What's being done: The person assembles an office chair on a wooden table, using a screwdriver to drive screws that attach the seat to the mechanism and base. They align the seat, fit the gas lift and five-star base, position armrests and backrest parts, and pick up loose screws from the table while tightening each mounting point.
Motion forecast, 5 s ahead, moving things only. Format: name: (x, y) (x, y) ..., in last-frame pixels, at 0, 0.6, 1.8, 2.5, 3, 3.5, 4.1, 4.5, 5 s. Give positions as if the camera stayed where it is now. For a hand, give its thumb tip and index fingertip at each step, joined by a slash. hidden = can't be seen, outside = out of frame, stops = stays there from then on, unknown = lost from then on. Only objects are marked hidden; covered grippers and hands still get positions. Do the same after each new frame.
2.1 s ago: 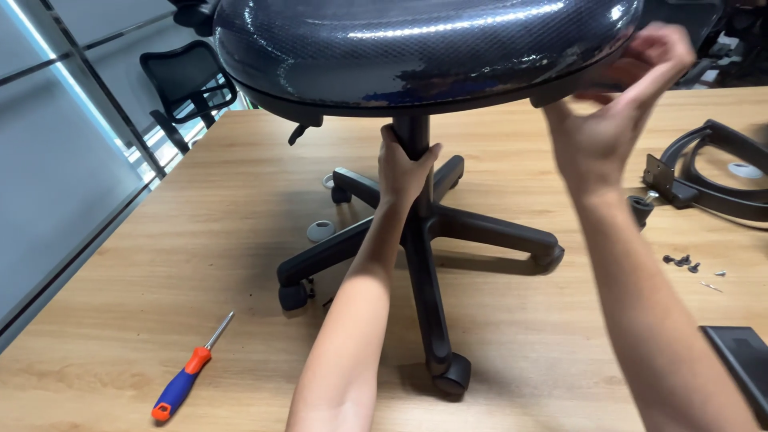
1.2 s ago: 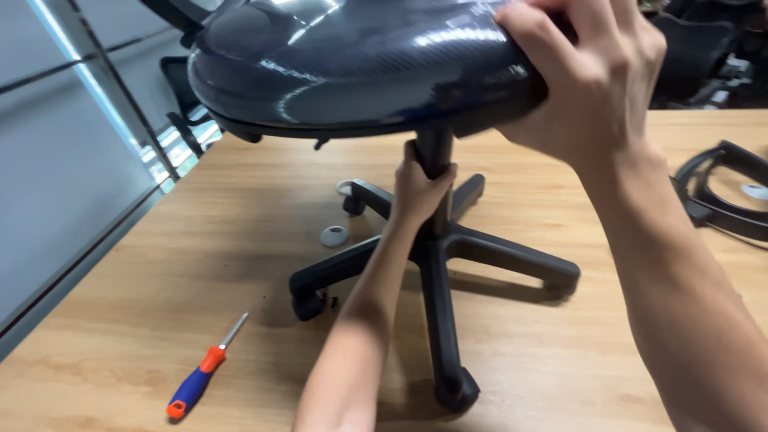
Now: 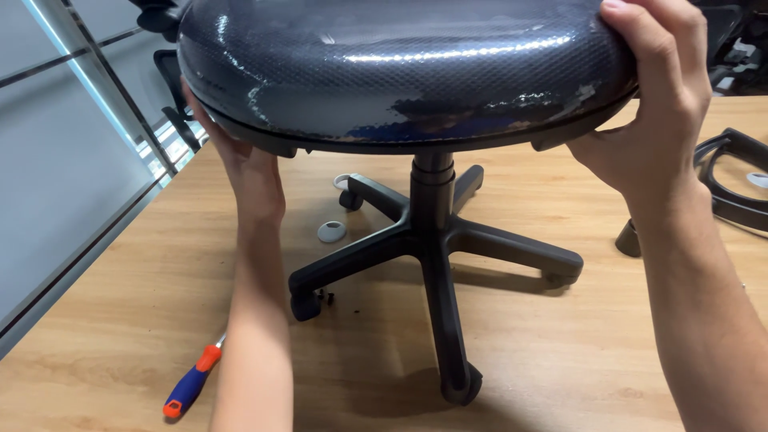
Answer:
black chair seat with armrests: (414, 70) (445, 73) (455, 82) (455, 82) (455, 82) outside outside outside outside
chair frame with five-star base, gas lift and mesh backrest: (432, 186) (432, 186) (435, 186) (442, 150) stops
left hand: (272, 115)/(195, 91) (326, 89)/(223, 60) (433, 232)/(412, 196) (335, 162)/(322, 164) (301, 113)/(217, 72) outside outside outside outside
right hand: (543, 110)/(610, 29) (581, 88)/(622, 37) (596, 138)/(663, 103) (473, 215)/(478, 189) (632, 127)/(607, 106) outside outside/(693, 20) outside outside

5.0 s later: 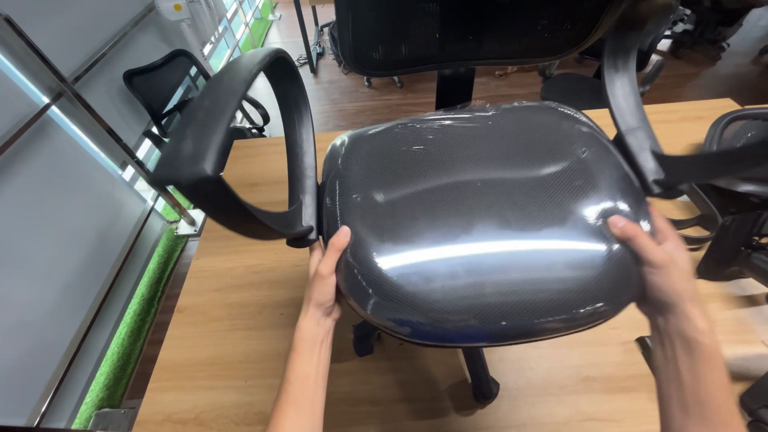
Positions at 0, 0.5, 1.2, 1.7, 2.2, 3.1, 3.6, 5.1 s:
black chair seat with armrests: (482, 222) (468, 219) (207, 325) (154, 344) (209, 300) (240, 258) (229, 242) (251, 232)
left hand: (345, 233)/(337, 213) (286, 221)/(323, 216) outside/(57, 387) outside/(42, 374) (98, 313)/(123, 318) (144, 251)/(165, 274) (163, 218)/(148, 204) (413, 192)/(405, 185)
right hand: (616, 220)/(614, 197) (644, 205)/(627, 181) (333, 260)/(352, 213) (245, 271)/(282, 261) (286, 242)/(284, 253) (305, 197)/(303, 203) (307, 185)/(301, 202) (522, 227)/(519, 212)

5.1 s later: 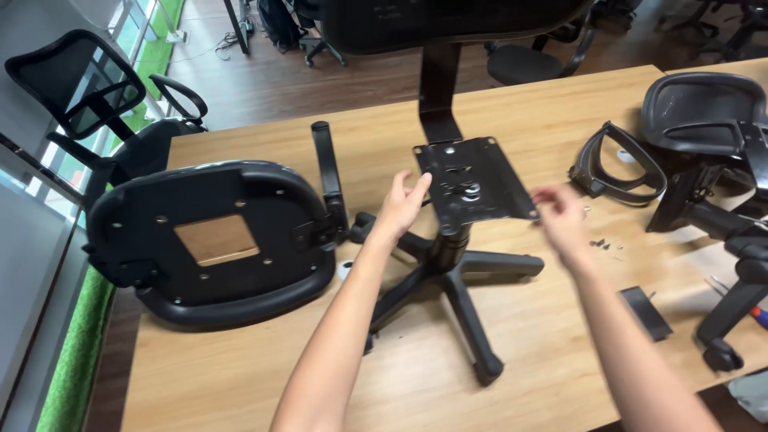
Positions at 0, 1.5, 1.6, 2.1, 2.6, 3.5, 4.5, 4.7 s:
chair frame with five-star base, gas lift and mesh backrest: (449, 246) (520, 262) (520, 264) (517, 268) (515, 275) (509, 288) (477, 261) (477, 261)
left hand: (426, 179)/(410, 171) (478, 166)/(479, 188) (477, 164)/(488, 184) (470, 169)/(480, 186) (465, 176)/(473, 198) (448, 200)/(465, 235) (418, 188)/(430, 215) (361, 164)/(372, 180)
right hand: (539, 205)/(535, 190) (499, 227)/(505, 212) (501, 225)/(504, 210) (498, 226)/(500, 224) (500, 233)/(502, 232) (490, 250)/(495, 253) (488, 216)/(506, 222) (429, 192)/(439, 193)

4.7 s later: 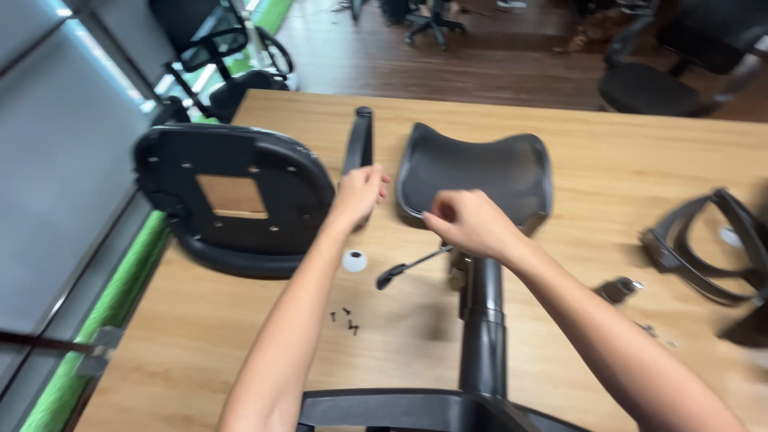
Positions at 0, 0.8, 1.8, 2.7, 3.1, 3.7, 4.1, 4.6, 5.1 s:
black chair seat with armrests: (233, 198) (238, 172) (273, 188) (460, 116) (523, 161) (518, 182) (520, 194) (520, 190) (512, 185)
left hand: (380, 165)/(389, 183) (260, 141)/(251, 109) (192, 160)/(171, 156) (371, 81)/(344, 72) (443, 117)/(417, 106) (438, 156)/(419, 130) (427, 170)/(416, 140) (437, 176)/(418, 135) (463, 162)/(454, 109)
right hand: (426, 219)/(441, 222) (304, 171)/(309, 134) (341, 162)/(341, 142) (569, 114)/(571, 74) (612, 178)/(620, 144) (597, 208)/(599, 171) (599, 215)/(601, 175) (598, 213)/(599, 172) (574, 206)/(596, 175)

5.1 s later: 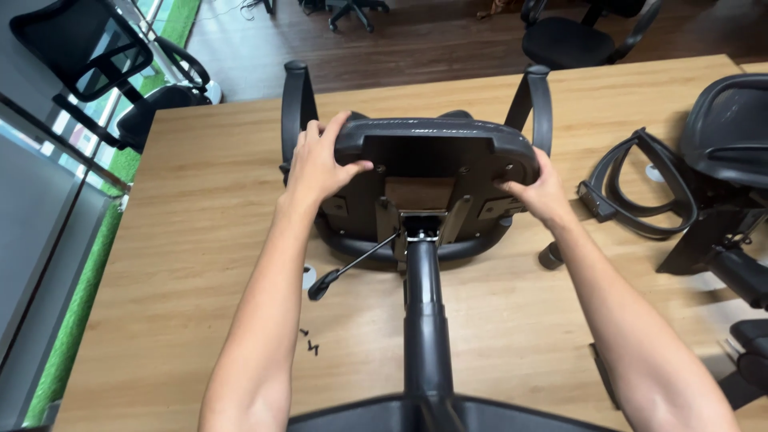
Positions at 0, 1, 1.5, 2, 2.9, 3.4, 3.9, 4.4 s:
black chair seat with armrests: (421, 188) (427, 163) (392, 108) (421, 32) (459, 124) (456, 153) (445, 174) (445, 179)
left hand: (369, 169)/(345, 113) (405, 108)/(385, 77) (309, 39)/(292, 30) (232, 26)/(272, 15) (354, 170)/(335, 149) (348, 191)/(335, 172) (360, 230)/(346, 210) (357, 235)/(347, 218)
right hand: (499, 187)/(515, 149) (476, 209)/(474, 207) (495, 137)/(488, 133) outside (415, 69)/outside (389, 98)/(366, 34) (382, 148)/(356, 100) (404, 151)/(399, 88)

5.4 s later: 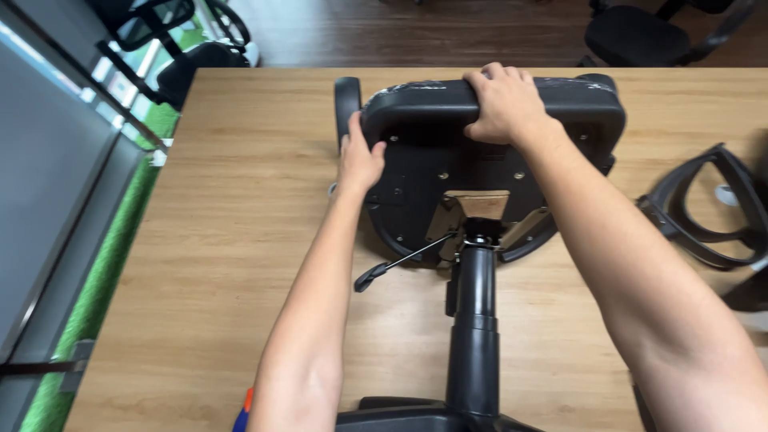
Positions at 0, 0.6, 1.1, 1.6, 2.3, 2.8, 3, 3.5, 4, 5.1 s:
small black screw: (309, 314) (309, 314) (309, 314) (315, 324) (313, 265) (356, 243) (376, 232) (442, 196) (432, 190) hidden
left hand: (384, 145)/(355, 107) (343, 113)/(340, 97) (242, 185)/(248, 182) (296, 319)/(308, 310) (313, 270)/(319, 269) (327, 139)/(342, 135) (392, 137)/(405, 130) (398, 147)/(387, 126) (382, 143)/(371, 120) (262, 371)/(250, 366)
right hand: (472, 132)/(469, 75) (417, 117)/(397, 63) (217, 186)/(216, 151) (293, 305)/(288, 286) (294, 284)/(296, 282) (309, 154)/(310, 148) (400, 162)/(397, 154) (442, 216)/(440, 208) (430, 200)/(437, 187) (234, 307)/(235, 284)

